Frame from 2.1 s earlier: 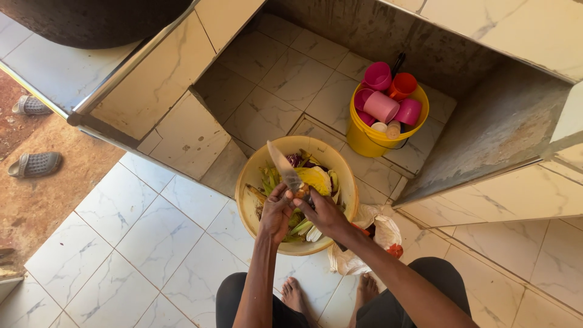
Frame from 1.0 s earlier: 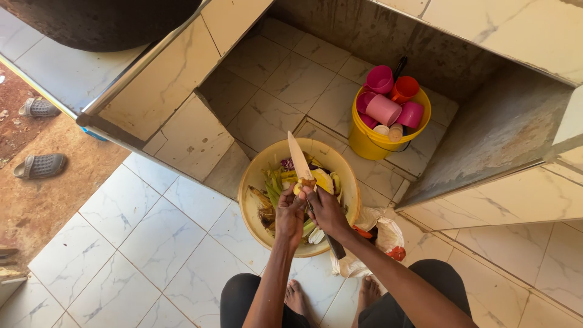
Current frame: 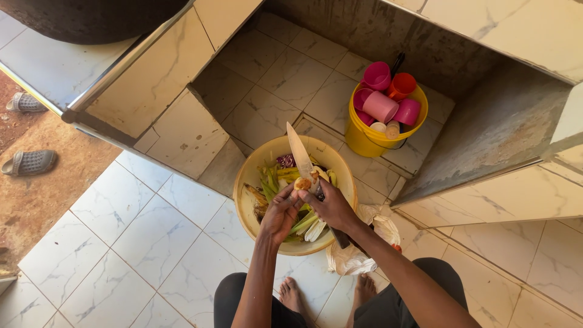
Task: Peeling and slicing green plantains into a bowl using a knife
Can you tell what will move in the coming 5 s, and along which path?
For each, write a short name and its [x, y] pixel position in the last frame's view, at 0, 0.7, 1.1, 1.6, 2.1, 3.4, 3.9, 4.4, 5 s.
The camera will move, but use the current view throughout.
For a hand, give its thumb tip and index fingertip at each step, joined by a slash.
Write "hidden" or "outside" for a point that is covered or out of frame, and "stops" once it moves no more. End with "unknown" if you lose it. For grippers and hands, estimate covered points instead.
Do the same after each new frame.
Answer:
left hand: [297, 190]/[301, 179] [287, 185]/[290, 175] [296, 190]/[297, 172] [295, 188]/[302, 173] [297, 189]/[297, 175] [290, 186]/[297, 172] [292, 186]/[295, 175] [295, 188]/[294, 176] [291, 190]/[297, 197]
right hand: [300, 188]/[310, 196] [314, 176]/[312, 201] [303, 185]/[314, 195] [302, 188]/[315, 195] [305, 186]/[304, 194] [301, 190]/[310, 201] [303, 190]/[310, 182] [304, 186]/[304, 192] [301, 191]/[310, 203]

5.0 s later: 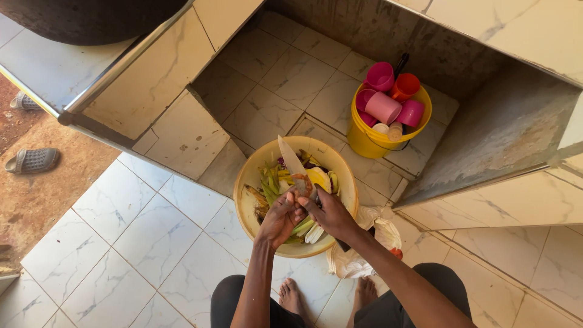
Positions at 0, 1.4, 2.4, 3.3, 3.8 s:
large kitchen knife with dark handle: [306, 188] [311, 190] [310, 190] [311, 195] [317, 193]
left hand: [290, 193]/[297, 201] [289, 191]/[306, 193] [277, 188]/[305, 193] [300, 203]/[297, 192] [292, 195]/[298, 187]

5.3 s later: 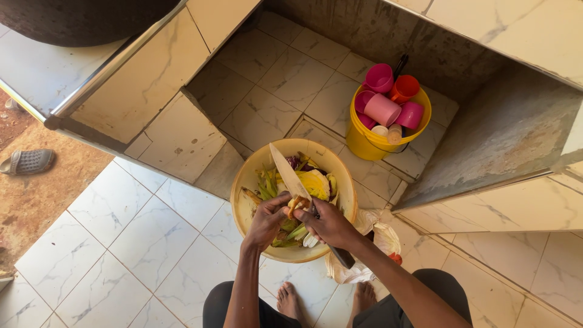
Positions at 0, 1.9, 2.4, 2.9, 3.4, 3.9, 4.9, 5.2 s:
large kitchen knife with dark handle: [307, 201] [368, 163] [384, 168] [375, 172] [359, 180] [313, 207] [309, 198] [300, 200]
small brown potato: hidden hidden hidden hidden [356, 270] [296, 212] [295, 203] [293, 204]
left hand: [291, 207]/[298, 192] [277, 169]/[287, 168] [372, 262]/[376, 263] [385, 268]/[383, 266] [354, 269]/[359, 265] [288, 214]/[294, 201] [290, 206]/[292, 193] [291, 204]/[292, 194]
right hand: [294, 210]/[309, 219] [357, 170]/[357, 161] [374, 173]/[373, 171] [365, 174]/[369, 174] [343, 183]/[345, 182] [297, 217]/[311, 220] [299, 207]/[302, 192] [300, 204]/[296, 203]

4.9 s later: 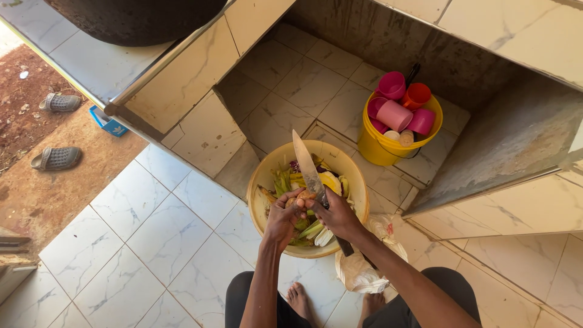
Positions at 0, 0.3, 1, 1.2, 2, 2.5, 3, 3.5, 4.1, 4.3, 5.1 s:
left hand: [301, 200]/[303, 189] [302, 199]/[302, 190] [303, 199]/[307, 187] [303, 200]/[305, 186] [303, 195]/[311, 189] [306, 194]/[308, 187] [303, 198]/[314, 191] [305, 198]/[308, 187] [302, 192]/[312, 191] [306, 192]/[309, 183] [304, 196]/[315, 192]
right hand: [309, 200]/[312, 188] [310, 198]/[306, 198] [309, 198]/[312, 200] [308, 198]/[310, 198] [314, 193]/[324, 202] [312, 192]/[318, 194] [312, 199]/[321, 207] [313, 196]/[317, 207] [315, 196]/[317, 207] [315, 193]/[319, 201] [313, 198]/[320, 206]

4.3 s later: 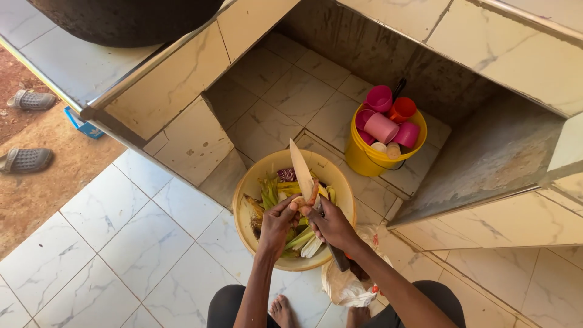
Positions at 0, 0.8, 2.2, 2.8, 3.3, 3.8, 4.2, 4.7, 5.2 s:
left hand: [295, 203]/[298, 194] [292, 207]/[304, 203] [299, 215]/[296, 197] [288, 204]/[303, 208] [292, 207]/[298, 196] [292, 208]/[304, 197] [291, 206]/[297, 201] stops
right hand: [304, 205]/[308, 213] [302, 210]/[309, 218] [301, 212]/[304, 215] [307, 210]/[309, 217] [303, 208]/[306, 212] [299, 212]/[310, 226] [302, 202]/[309, 223] [291, 209]/[307, 222] [294, 206]/[301, 206]

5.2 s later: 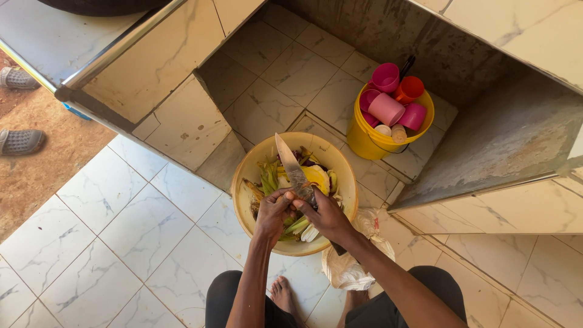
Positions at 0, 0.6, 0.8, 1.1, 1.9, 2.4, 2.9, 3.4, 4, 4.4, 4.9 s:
large kitchen knife with dark handle: [305, 190] [313, 195] [313, 193] [309, 195] [307, 195] [317, 192] [307, 189] [314, 194] [315, 198] [307, 194] [307, 197]
left hand: [292, 193]/[297, 191] [290, 191]/[307, 191] [291, 197]/[305, 195] [291, 198]/[305, 199] [294, 195]/[303, 184] [297, 195]/[305, 190] [297, 194]/[299, 185] [294, 202]/[307, 192] [301, 208]/[301, 210] [303, 208]/[302, 193] [293, 196]/[304, 198]
right hand: [295, 194]/[302, 193] [302, 200]/[306, 205] [301, 201]/[313, 208] [303, 202]/[311, 216] [304, 199]/[307, 208] [305, 196]/[314, 204] [305, 194]/[308, 194] [303, 203]/[316, 207] [303, 205]/[316, 210] [303, 203]/[305, 211] [302, 203]/[312, 215]

